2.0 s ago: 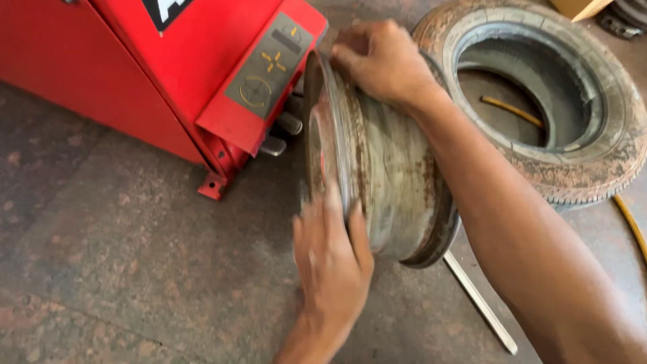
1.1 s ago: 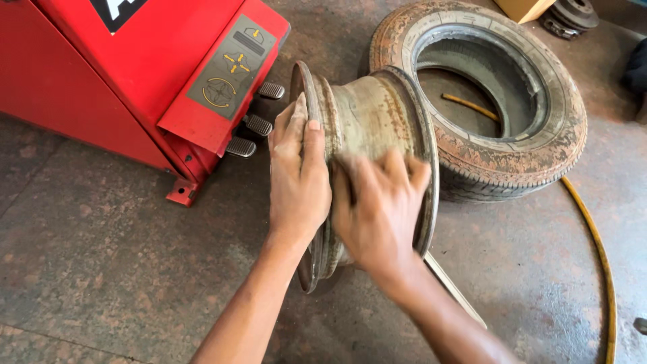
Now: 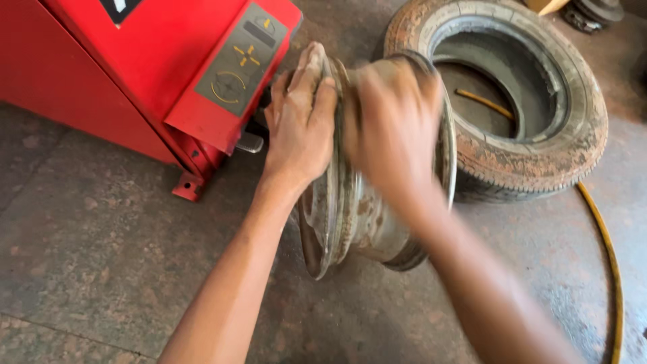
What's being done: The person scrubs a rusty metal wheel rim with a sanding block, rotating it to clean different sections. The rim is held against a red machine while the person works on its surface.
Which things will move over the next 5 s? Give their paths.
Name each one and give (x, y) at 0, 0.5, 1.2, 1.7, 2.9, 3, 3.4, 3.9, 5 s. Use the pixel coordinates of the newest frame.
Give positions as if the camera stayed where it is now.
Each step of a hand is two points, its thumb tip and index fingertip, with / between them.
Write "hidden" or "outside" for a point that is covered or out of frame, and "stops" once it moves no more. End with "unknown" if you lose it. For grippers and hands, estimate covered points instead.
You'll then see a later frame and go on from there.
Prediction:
rusty metal wheel rim: (372, 167) (373, 156) (368, 154) (366, 148) (373, 155) (374, 158) (378, 172) (374, 145) (370, 136)
brown and blue sanding pad: hidden hidden hidden hidden (412, 155) (412, 123) (365, 100) hidden (417, 147)
left hand: (329, 79)/(317, 41) (327, 81)/(316, 42) (322, 67)/(311, 35) (324, 79)/(315, 39) (343, 227)/(324, 212) (342, 232)/(321, 221) (331, 138)/(325, 125) (324, 70)/(321, 36) (338, 115)/(310, 81)
right hand: (349, 91)/(358, 91) (354, 120)/(361, 113) (352, 111)/(355, 107) (356, 122)/(363, 122) (398, 149)/(410, 142) (395, 123)/(409, 114) (355, 100)/(364, 87) (349, 142)/(354, 128) (410, 144)/(432, 127)

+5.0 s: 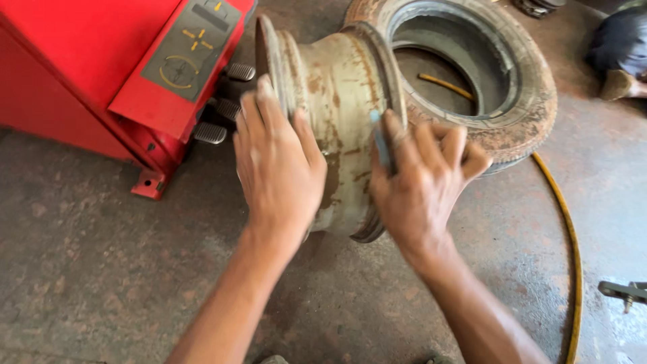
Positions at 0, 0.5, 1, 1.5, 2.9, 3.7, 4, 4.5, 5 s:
rusty metal wheel rim: (334, 131) (331, 129) (332, 123) (331, 116) (340, 130) (335, 130) (337, 131) (331, 132) (338, 139)
brown and blue sanding pad: (382, 140) (356, 87) (369, 120) (377, 118) (361, 29) (388, 83) (384, 103) (368, 110) (371, 29)
left hand: (299, 112)/(267, 79) (297, 79)/(272, 58) (296, 67)/(271, 48) (298, 66)/(272, 43) (306, 83)/(279, 59) (318, 185)/(303, 182) (303, 83)/(272, 75) (297, 68)/(246, 33) (299, 85)/(262, 53)
right hand: (376, 138)/(394, 119) (371, 103)/(376, 75) (362, 106)/(373, 78) (371, 105)/(381, 76) (360, 46)/(362, 36) (382, 87)/(383, 69) (383, 116)/(389, 91) (372, 107)/(379, 80) (369, 30)/(380, 27)

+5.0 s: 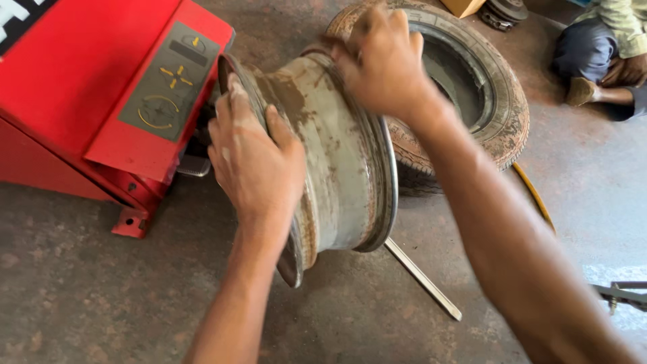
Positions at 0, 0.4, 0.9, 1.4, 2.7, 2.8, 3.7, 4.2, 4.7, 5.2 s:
rusty metal wheel rim: (315, 162) (305, 152) (309, 159) (306, 163) (312, 160) (307, 157) (321, 158) (324, 154) (329, 152) (331, 157)
brown and blue sanding pad: (342, 51) (395, 136) (379, 120) (379, 131) (383, 70) (384, 65) (345, 96) (350, 84) (383, 130) (359, 80)
left hand: (272, 110)/(231, 78) (279, 121)/(236, 84) (289, 133)/(248, 97) (290, 135)/(247, 97) (284, 135)/(241, 95) (281, 130)/(237, 89) (276, 116)/(237, 76) (274, 114)/(236, 77) (276, 106)/(240, 66) (276, 104)/(242, 68)
right hand: (340, 52)/(351, 48) (377, 143)/(394, 137) (372, 114)/(389, 123) (369, 120)/(387, 125) unknown

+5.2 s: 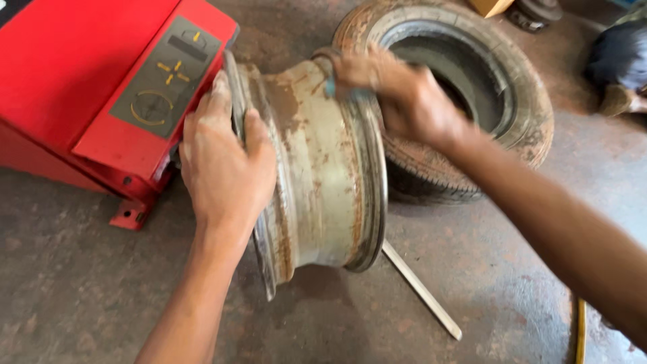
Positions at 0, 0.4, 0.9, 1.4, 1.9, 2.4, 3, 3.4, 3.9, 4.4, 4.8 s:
rusty metal wheel rim: (309, 170) (301, 164) (306, 162) (293, 151) (308, 200) (308, 196) (305, 199) (300, 197) (311, 205) (313, 198) (319, 198)
brown and blue sanding pad: (344, 89) (340, 90) (354, 162) (394, 41) (388, 152) (375, 136) (346, 97) (367, 126) (357, 95) (393, 184) (352, 100)
left hand: (250, 114)/(216, 75) (244, 106)/(208, 68) (239, 99)/(206, 60) (279, 218)/(259, 215) (283, 167)/(230, 142) (275, 138)/(228, 112) (279, 152)/(236, 119) (277, 152)/(224, 107) (279, 147)/(226, 103) (273, 136)/(220, 98) (270, 139)/(219, 98)
right hand: (372, 93)/(340, 101) (374, 101)/(338, 104) (362, 136)/(342, 134) (389, 54)/(385, 46) (379, 156)/(395, 154) (356, 117)/(375, 121) (352, 102)/(363, 98) (365, 125)/(379, 125) (365, 110)/(381, 112) (419, 175)/(385, 167) (386, 109)/(359, 102)

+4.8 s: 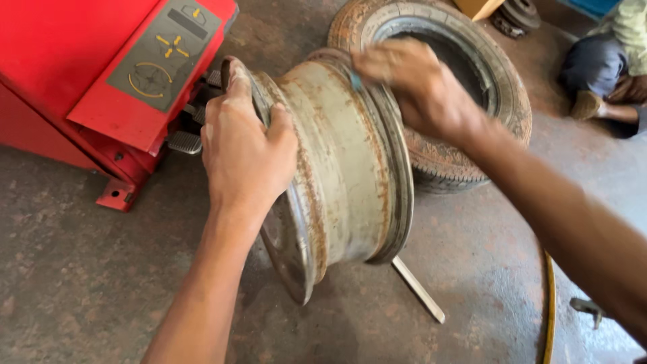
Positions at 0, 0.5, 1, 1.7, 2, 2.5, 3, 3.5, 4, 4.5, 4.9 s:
rusty metal wheel rim: (323, 172) (324, 169) (323, 170) (326, 173) (312, 174) (314, 174) (304, 171) (312, 176) (310, 174) (311, 168) (315, 171)
brown and blue sanding pad: (358, 79) (386, 175) (387, 189) (422, 192) (423, 176) (409, 170) (408, 158) (375, 89) (403, 114) (398, 96) (403, 122)
left hand: (279, 110)/(230, 67) (276, 90)/(239, 50) (276, 91)/(241, 48) (277, 99)/(238, 57) (288, 123)/(237, 73) (282, 113)/(232, 67) (281, 115)/(229, 67) (289, 119)/(237, 70) (292, 127)/(243, 79) (298, 131)/(251, 86) (303, 136)/(263, 95)
right hand: (389, 90)/(366, 80) (405, 153)/(379, 152) (410, 148)/(376, 166) (416, 215)/(411, 190) (408, 170)/(420, 157) (395, 145)/(411, 149) (389, 140)/(409, 144) (377, 93)/(394, 95) (385, 116)/(402, 117) (384, 102)/(403, 104) (375, 73)/(380, 70)

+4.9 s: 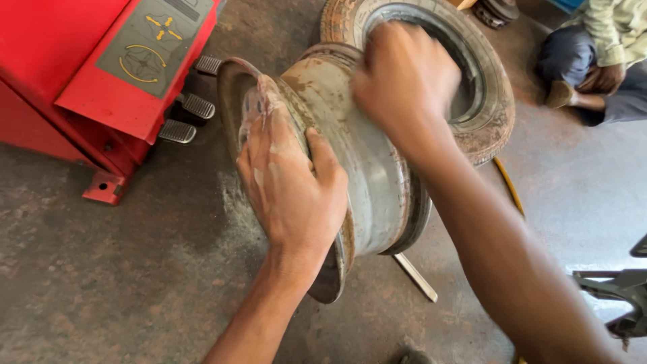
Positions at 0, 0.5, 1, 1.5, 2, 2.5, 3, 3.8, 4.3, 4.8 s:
rusty metal wheel rim: (328, 167) (318, 169) (313, 147) (326, 162) (328, 145) (328, 151) (326, 150) (334, 141) (323, 133) (327, 180)
brown and blue sanding pad: (409, 116) (416, 149) (379, 66) hidden hidden hidden hidden hidden hidden hidden
left hand: (315, 132)/(273, 89) (290, 110)/(233, 57) (282, 95)/(228, 47) (277, 62)/(212, 5) (284, 86)/(249, 66) (278, 80)/(249, 69) (277, 82)/(251, 79) (281, 63)/(260, 59) (291, 170)/(259, 161) (286, 116)/(260, 120)
right hand: (379, 67)/(384, 64) (400, 139)/(421, 154) (379, 62)/(396, 64) (440, 159)/(401, 143) (417, 139)/(383, 139) (384, 83)/(357, 92) (373, 78)/(353, 76) (391, 105)/(368, 102) (346, 69)/(333, 35) (413, 125)/(380, 114)

